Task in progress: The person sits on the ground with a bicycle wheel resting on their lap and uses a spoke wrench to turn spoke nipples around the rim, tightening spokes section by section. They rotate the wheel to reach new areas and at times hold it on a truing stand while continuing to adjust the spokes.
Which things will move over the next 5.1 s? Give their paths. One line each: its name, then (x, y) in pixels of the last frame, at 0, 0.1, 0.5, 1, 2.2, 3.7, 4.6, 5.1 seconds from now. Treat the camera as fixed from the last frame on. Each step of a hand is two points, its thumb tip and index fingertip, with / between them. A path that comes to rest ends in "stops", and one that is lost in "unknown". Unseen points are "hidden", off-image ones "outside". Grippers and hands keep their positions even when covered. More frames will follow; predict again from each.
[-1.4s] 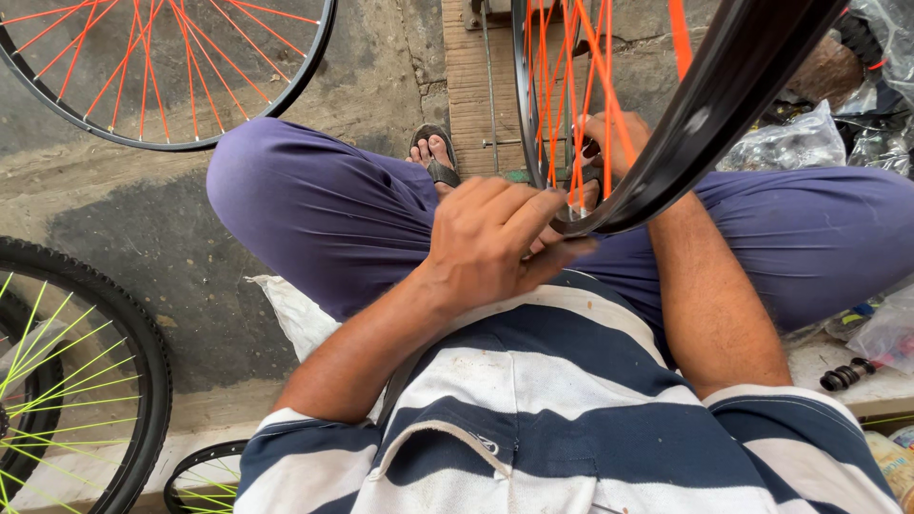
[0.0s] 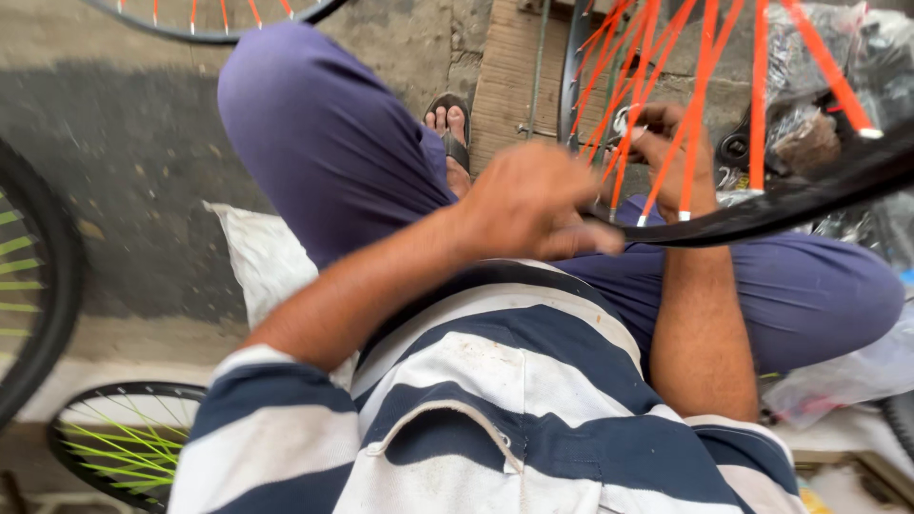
black bicycle wheel with orange spokes: (721, 100) (729, 101) (740, 102) (747, 105) (776, 34) outside outside outside
small metal spoke wrench: (626, 126) (621, 131) (600, 157) (599, 145) hidden hidden hidden hidden
left hand: (610, 250)/(588, 199) (623, 137)/(620, 95) (653, 50)/outside (655, 63)/(628, 26) (615, 99)/(615, 31) (586, 68)/(589, 59) (577, 128)/(597, 111) (592, 144)/(622, 104)
right hand: (635, 133)/(634, 117) (625, 142)/(634, 112) (610, 153)/(614, 125) (587, 150)/(602, 137) (598, 136)/(598, 106) (583, 135)/(580, 91) (600, 135)/(591, 123) (629, 109)/(627, 89)

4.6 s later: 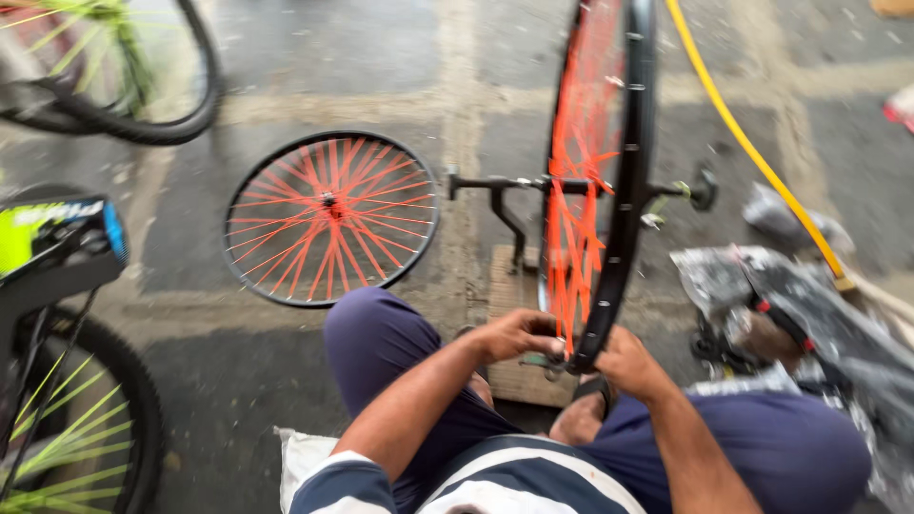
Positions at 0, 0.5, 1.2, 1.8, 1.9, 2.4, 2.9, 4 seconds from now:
black bicycle wheel with orange spokes: (597, 186) (605, 180) (660, 270) (661, 312) (660, 312) (659, 324) (655, 319) (667, 327)
small metal spoke wrench: hidden hidden hidden (583, 363) (578, 356) (581, 358) (606, 343) hidden
left hand: (559, 348)/(573, 336) (570, 356)/(586, 328) (579, 322)/(564, 283) (591, 322)/(571, 280) (590, 323)/(571, 281) (592, 323)/(570, 280) (582, 306)/(572, 284) (589, 362)/(570, 334)
right hand: (582, 353)/(574, 347) (596, 333)/(591, 320) (595, 366)/(584, 341) (584, 372)/(586, 345) (586, 372)/(585, 344) (567, 363)/(577, 348) (606, 353)/(612, 339) (593, 360)/(585, 340)

